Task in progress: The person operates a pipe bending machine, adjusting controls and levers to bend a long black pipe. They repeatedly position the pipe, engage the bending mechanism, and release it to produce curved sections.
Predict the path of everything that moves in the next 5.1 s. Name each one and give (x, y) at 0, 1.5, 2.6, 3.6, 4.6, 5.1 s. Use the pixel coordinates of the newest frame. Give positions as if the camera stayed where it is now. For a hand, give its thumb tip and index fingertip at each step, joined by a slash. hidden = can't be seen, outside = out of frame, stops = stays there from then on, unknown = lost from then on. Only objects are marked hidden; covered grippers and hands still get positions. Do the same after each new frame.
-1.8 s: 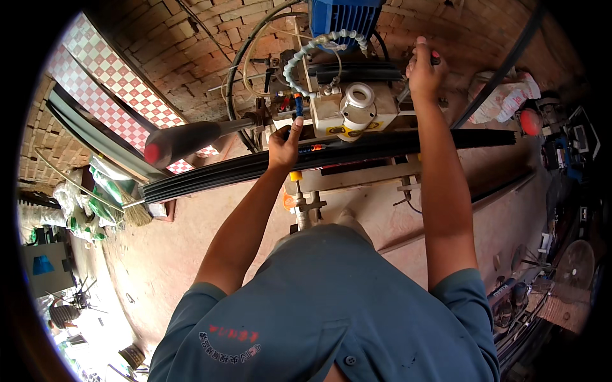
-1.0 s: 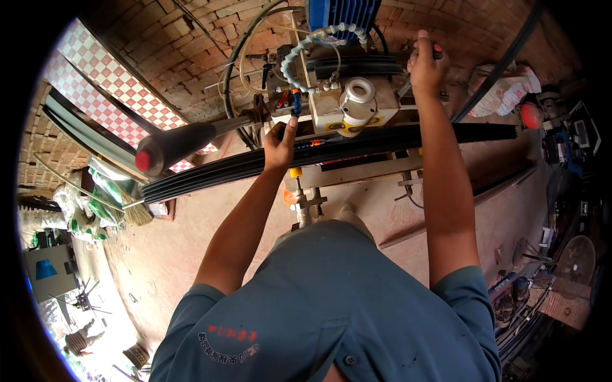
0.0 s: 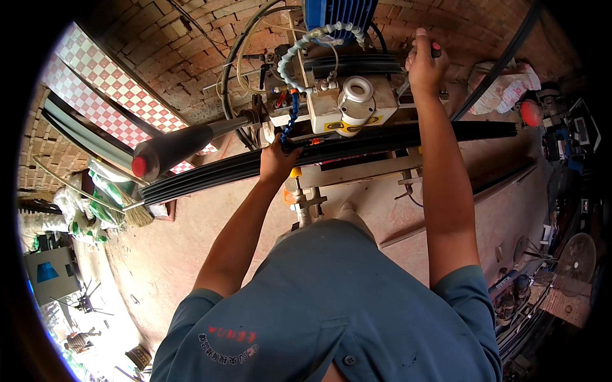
long steel lever with black grip and red button: (189, 139) (178, 107) (130, 144) (132, 182) (123, 171) (128, 184)
short control handle with red button: (422, 61) (420, 62) (426, 68) (430, 68) stops
white machine head with blue motor: (352, 104) (353, 105) (334, 106) (324, 105) (322, 108) (320, 109)
left hand: (300, 149)/(288, 143) (77, 125)/(157, 81) (59, 187)/(96, 142) (89, 264)/(104, 212) (68, 222)/(93, 187) (87, 259)/(104, 211)
right hand: (420, 31)/(416, 45) (443, 37)/(418, 43) (434, 30)/(426, 47) (436, 29)/(433, 45) stops

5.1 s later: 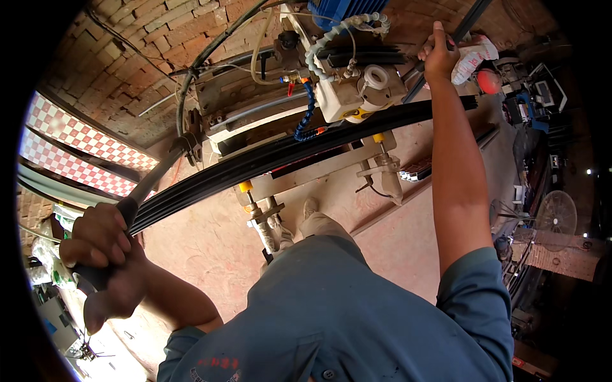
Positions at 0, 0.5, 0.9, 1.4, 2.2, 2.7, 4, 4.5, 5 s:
long steel lever with black grip and red button: (127, 207) (131, 212) (134, 214) (163, 246) (137, 226) (133, 226) (135, 224) stops
short control handle with red button: (432, 59) (433, 59) (433, 57) (432, 57) (422, 53) (419, 51) stops
white machine head with blue motor: (364, 93) (365, 93) (367, 90) (365, 94) (404, 100) stops
left hand: (95, 337)/(96, 257) (106, 343)/(104, 265) (114, 346)/(107, 268) (166, 366)/(167, 307) (130, 343)/(134, 281) (127, 343)/(134, 280) (135, 344)/(139, 273) (140, 344)/(144, 271) (144, 345)/(148, 269)
right hand: (437, 25)/(432, 38) (437, 25)/(432, 39) (437, 24)/(432, 38) (437, 27)/(431, 40) (419, 20)/(420, 35) (416, 20)/(416, 36) (415, 18)/(410, 33) stops

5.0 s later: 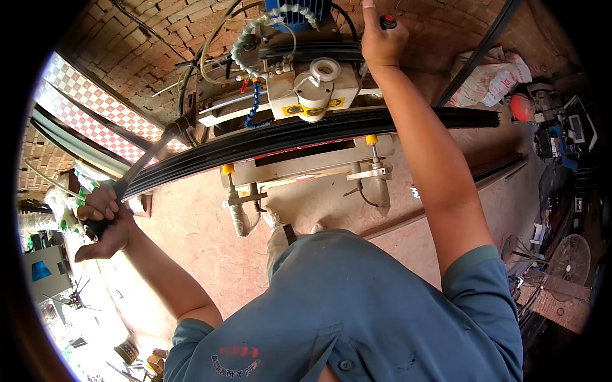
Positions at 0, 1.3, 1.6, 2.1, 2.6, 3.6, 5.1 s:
long steel lever with black grip and red button: (119, 188) (126, 184) (128, 183) (129, 182) stops
blue segmented coolant hose with orange nozzle: (250, 116) (250, 116) (250, 116) (250, 116) (250, 116) (237, 121) (234, 123)
white machine head with blue motor: (314, 89) (317, 88) (318, 89) (319, 89) (321, 89) (300, 93) (305, 92)
left hand: (81, 265)/(96, 216) (84, 267)/(102, 213) (84, 265)/(103, 213) (85, 267)/(103, 212) (86, 268)/(106, 212) (236, 132)/(221, 124) (245, 122)/(246, 122)

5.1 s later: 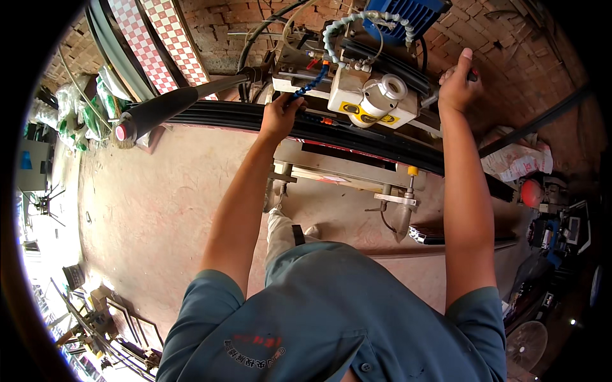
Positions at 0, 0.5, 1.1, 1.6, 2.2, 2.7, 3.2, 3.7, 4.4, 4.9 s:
long steel lever with black grip and red button: (177, 100) (177, 100) (177, 100) (190, 97) (188, 100) (180, 103) stops
blue segmented coolant hose with orange nozzle: (295, 95) (295, 96) (296, 96) (296, 96) (296, 96) (296, 96) (296, 90) (300, 85) (298, 93) (309, 99)
left hand: (301, 100)/(301, 100) (303, 112)/(296, 105) (252, 120)/(244, 109) (88, 174)/(150, 112) (97, 178)/(156, 107) (168, 142)/(185, 86) (296, 97)/(289, 94) (295, 94)/(288, 91) (296, 109)/(287, 103) (257, 111)/(243, 99)
right hand: (467, 49)/(458, 74) (464, 50)/(456, 72) (462, 51)/(448, 68) (459, 50)/(447, 63) (458, 49)/(446, 58) (460, 49)/(449, 67) stops

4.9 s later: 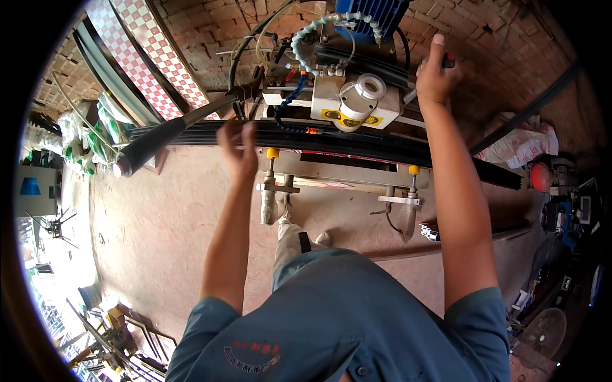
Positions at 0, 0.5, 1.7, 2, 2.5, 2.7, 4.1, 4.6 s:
short control handle with red button: (433, 76) (430, 75) (424, 73) (421, 72) (418, 71) stops
left hand: (248, 128)/(234, 118) (89, 228)/(133, 155) (89, 219)/(138, 153) (89, 220)/(140, 153) (90, 215)/(141, 152) (89, 214)/(140, 150) (88, 205)/(138, 145) (92, 205)/(141, 144)
right hand: (435, 37)/(430, 57) (433, 37)/(426, 52) (427, 35)/(420, 53) (426, 33)/(418, 45) (421, 32)/(416, 41) (421, 32)/(416, 40) (415, 28)/(414, 49) (416, 28)/(411, 44)

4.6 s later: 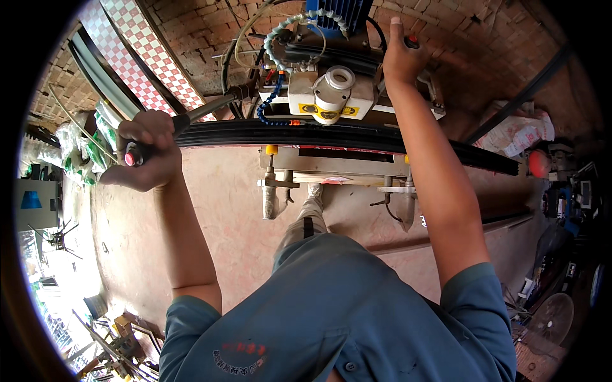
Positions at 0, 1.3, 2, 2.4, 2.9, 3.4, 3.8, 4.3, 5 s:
short control handle with red button: (400, 60) (403, 61) (405, 62) (406, 62) (405, 62) (406, 63) (406, 63) (407, 64) (411, 65)
white machine head with blue motor: (331, 94) (331, 98) (332, 98) (333, 97) (335, 97) (337, 96) (339, 95) (342, 95) (349, 96)

